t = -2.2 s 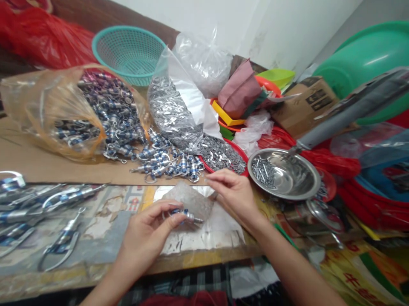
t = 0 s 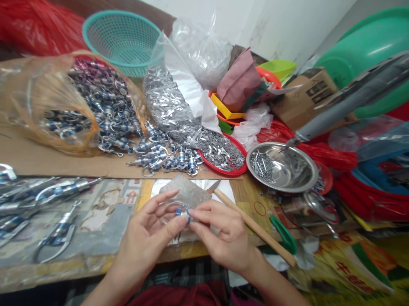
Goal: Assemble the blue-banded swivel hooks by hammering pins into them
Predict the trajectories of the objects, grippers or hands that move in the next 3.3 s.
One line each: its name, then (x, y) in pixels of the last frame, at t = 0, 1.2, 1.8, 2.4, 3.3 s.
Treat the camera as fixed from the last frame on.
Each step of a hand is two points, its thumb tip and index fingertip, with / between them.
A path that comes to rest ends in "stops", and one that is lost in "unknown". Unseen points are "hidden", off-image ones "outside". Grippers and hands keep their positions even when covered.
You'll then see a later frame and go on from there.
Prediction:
wooden-handled hammer: (251, 223) (251, 223) (251, 223) (240, 203) (234, 206)
left hand: (183, 212)/(178, 195) (186, 216)/(171, 193) (186, 216)/(170, 194) (186, 216)/(170, 194) (183, 212)/(186, 216)
right hand: (193, 227)/(182, 220) (188, 203)/(183, 209) (196, 227)/(190, 224) (234, 212)/(229, 193) (224, 170)/(219, 169)

